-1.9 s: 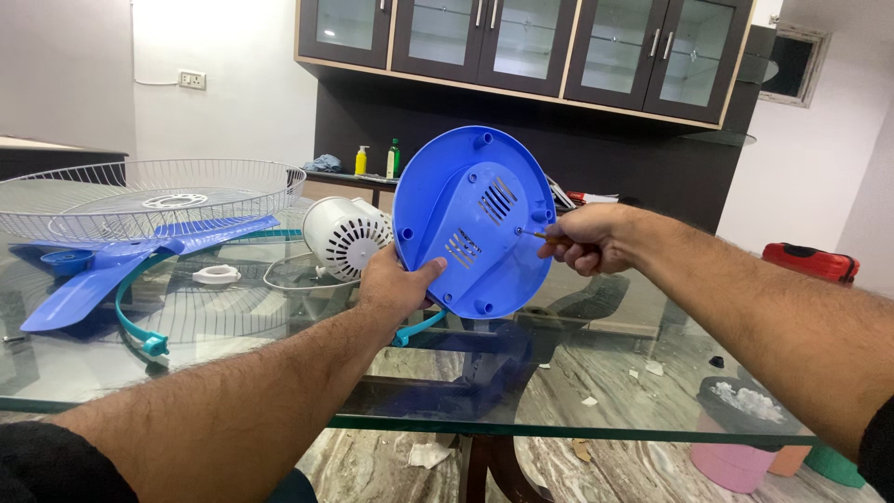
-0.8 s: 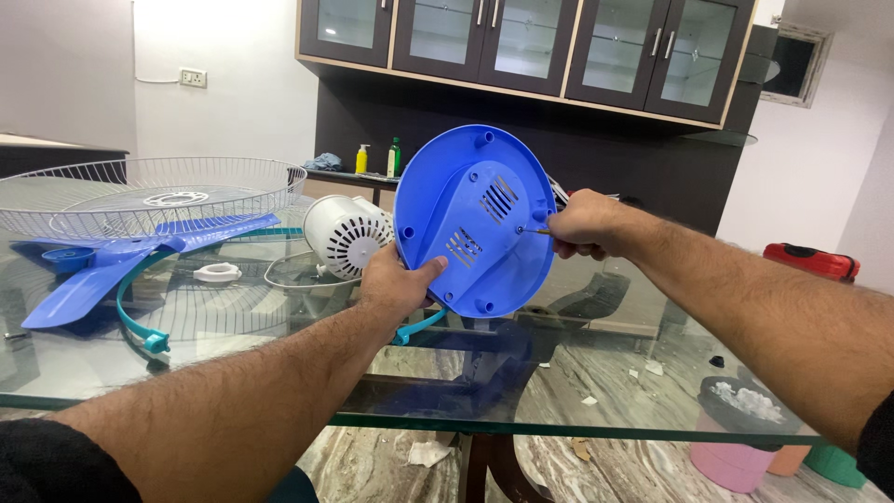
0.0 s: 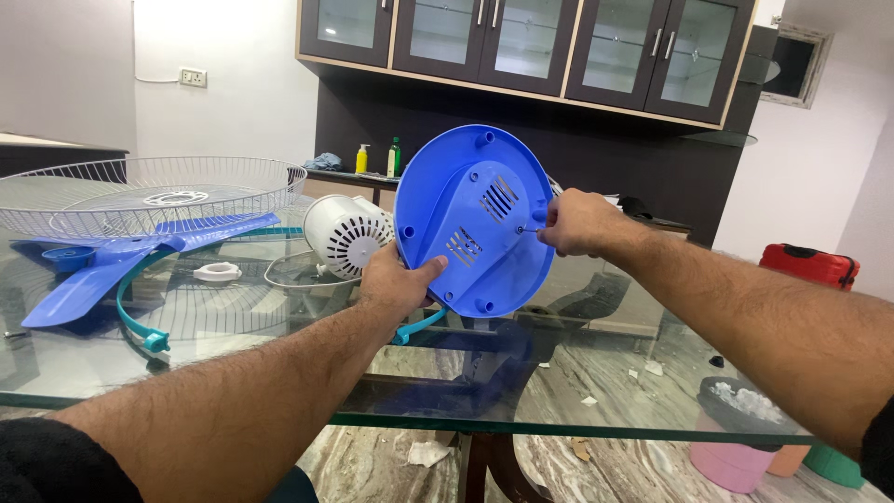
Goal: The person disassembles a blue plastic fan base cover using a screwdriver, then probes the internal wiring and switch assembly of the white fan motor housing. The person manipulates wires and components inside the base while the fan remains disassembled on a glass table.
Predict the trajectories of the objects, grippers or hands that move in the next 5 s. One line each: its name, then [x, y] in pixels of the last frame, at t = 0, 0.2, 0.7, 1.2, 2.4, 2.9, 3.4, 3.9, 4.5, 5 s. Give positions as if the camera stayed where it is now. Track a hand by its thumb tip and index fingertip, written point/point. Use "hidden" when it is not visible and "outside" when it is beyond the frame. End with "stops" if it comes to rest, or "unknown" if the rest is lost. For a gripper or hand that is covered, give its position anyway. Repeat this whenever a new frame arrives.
yellow-handled screwdriver: [536, 231] [540, 231] [536, 232] [545, 232] [545, 235] [545, 235] [542, 235] [537, 236] [562, 255] [539, 238]
right hand: [538, 237]/[554, 241] [541, 226]/[558, 254] [542, 235]/[555, 253] [545, 218]/[557, 255] [551, 240]/[558, 251] [550, 230]/[555, 254] [547, 229]/[552, 255] [537, 246]/[543, 251] [543, 240]/[547, 258] [536, 248]/[548, 259]

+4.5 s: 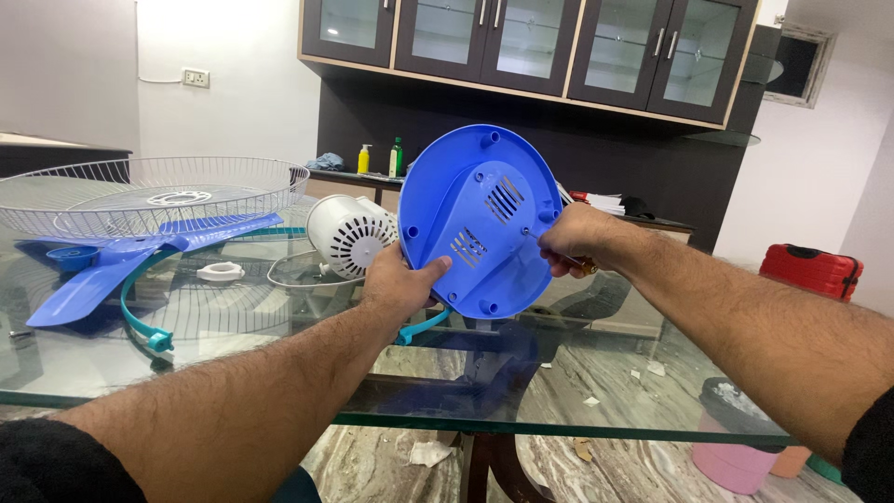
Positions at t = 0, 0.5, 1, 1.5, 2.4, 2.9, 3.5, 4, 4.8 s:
yellow-handled screwdriver: [564, 256] [540, 239] [552, 246] [552, 223] [546, 215] [539, 215] stops
right hand: [545, 241]/[549, 258] [537, 248]/[549, 260] [531, 256]/[542, 268] [527, 232]/[538, 244] [533, 233]/[539, 239] [530, 240]/[540, 239] [528, 233]/[543, 227] [531, 236]/[544, 233] [527, 236]/[538, 233]

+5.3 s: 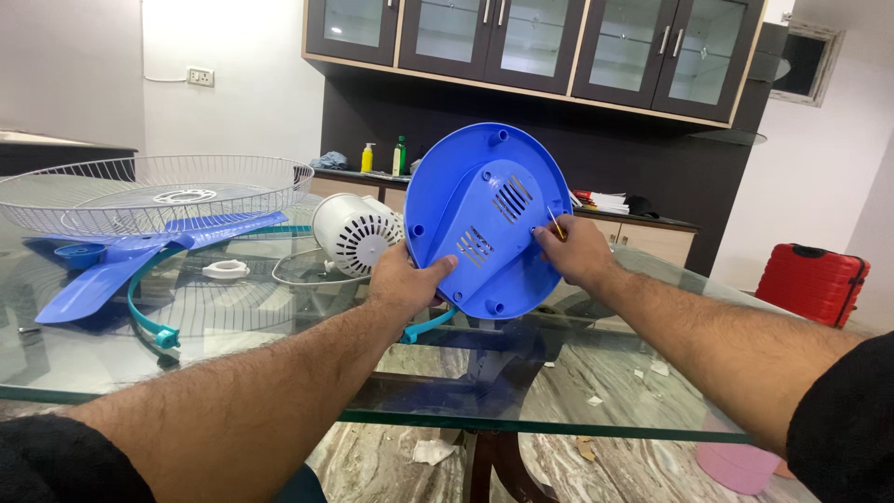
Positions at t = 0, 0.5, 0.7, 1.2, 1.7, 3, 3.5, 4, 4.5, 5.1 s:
yellow-handled screwdriver: [559, 228] [554, 223] [549, 220] [546, 219] [552, 222] [536, 224] [533, 229] [542, 223] [605, 277] [601, 289]
right hand: [538, 232]/[545, 243] [538, 229]/[548, 226] [537, 231]/[547, 225] [538, 234]/[541, 227] [536, 236]/[542, 230] [531, 234]/[549, 228] [529, 240]/[546, 233] [532, 237]/[545, 234] [594, 296]/[604, 291] [590, 310]/[593, 307]

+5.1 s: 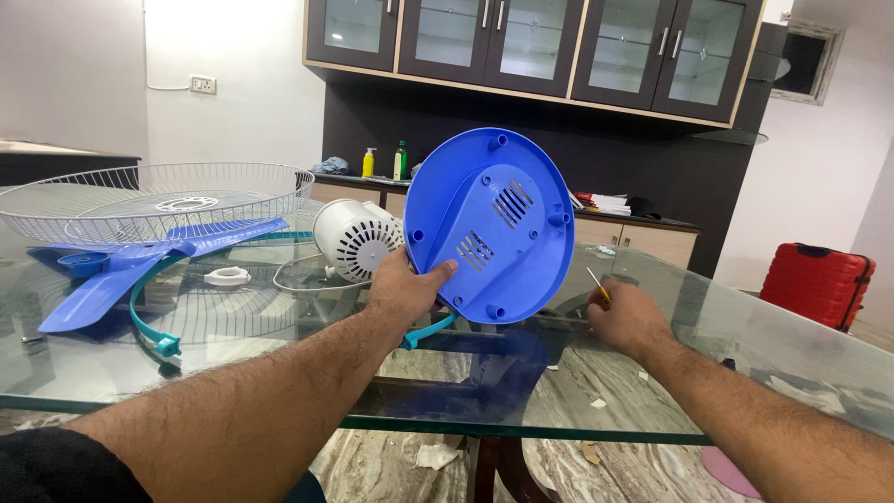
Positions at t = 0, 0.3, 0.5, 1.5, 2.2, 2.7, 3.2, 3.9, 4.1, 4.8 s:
blue plastic fan base cover: [489, 225] [490, 226] [488, 227] [494, 225] [518, 230] [564, 209] [592, 218] [594, 258] [604, 271] [586, 275]
yellow-handled screwdriver: [602, 291] [609, 291] [594, 302] [586, 295] [596, 276] [625, 276] [668, 292] [676, 295] [678, 292] [639, 295]
white fan motor housing and stand: [362, 239] [362, 239] [362, 239] [362, 239] [393, 241] [419, 247] stops
left hand: [447, 267]/[436, 264] [449, 268]/[436, 263] [449, 269]/[434, 264] [453, 261]/[424, 240] [451, 249]/[454, 241] [448, 275]/[445, 251] [440, 277]/[440, 256] [423, 272]/[423, 255] [423, 272]/[423, 254] [429, 273]/[430, 255]
right hand: [591, 311]/[594, 308] [597, 315]/[608, 318] [590, 321]/[590, 314] [581, 310]/[588, 302] [577, 290]/[577, 299] [602, 282]/[599, 291] [643, 295]/[639, 288] [650, 279]/[646, 288] [648, 275]/[646, 287] [608, 292]/[612, 303]

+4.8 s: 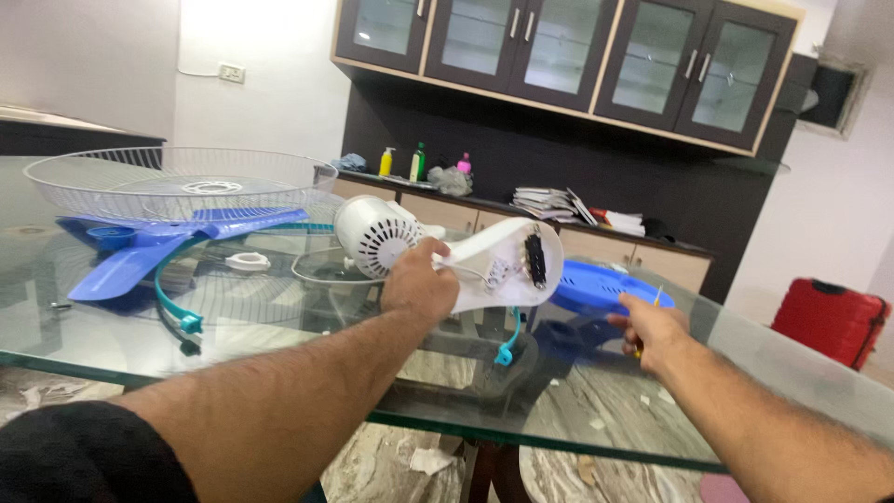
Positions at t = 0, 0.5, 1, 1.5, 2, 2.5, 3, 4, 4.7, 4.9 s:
yellow-handled screwdriver: [654, 305] [617, 286] [536, 316] [537, 314] [523, 300] [526, 293] [543, 282] [523, 274] [518, 278] [514, 283]
left hand: [445, 274]/[446, 257] [454, 289]/[440, 252] [454, 303]/[435, 247] [456, 305]/[440, 249] [445, 287]/[449, 250] [437, 284]/[440, 246] [432, 283]/[422, 255] [472, 298]/[459, 296] [469, 278]/[449, 277] [468, 272]/[449, 271]
right hand: [622, 301]/[625, 312] [593, 298]/[595, 310] [524, 319]/[531, 328] [528, 320]/[534, 324] [515, 311]/[520, 318] [515, 304]/[522, 309] [532, 293]/[528, 303] [533, 279]/[522, 291] [527, 286]/[519, 285] [524, 288]/[515, 290]

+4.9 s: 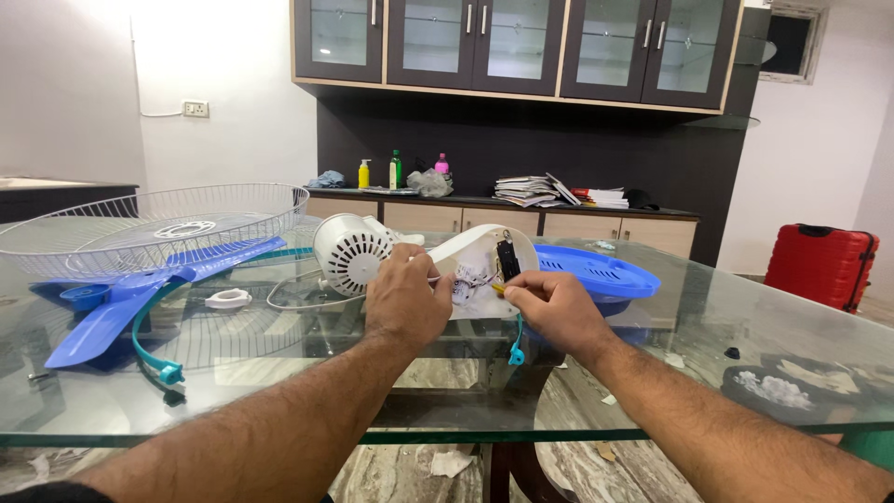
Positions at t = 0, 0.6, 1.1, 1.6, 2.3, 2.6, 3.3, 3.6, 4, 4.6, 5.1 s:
right hand: [509, 292]/[501, 294] [507, 290]/[509, 291] [508, 300]/[509, 310] [505, 299]/[507, 305] [504, 298]/[510, 320] [505, 293]/[512, 318] [501, 295]/[509, 310] [499, 297]/[508, 310] [497, 297]/[506, 305] [495, 298]/[504, 298] [504, 301]/[511, 309]

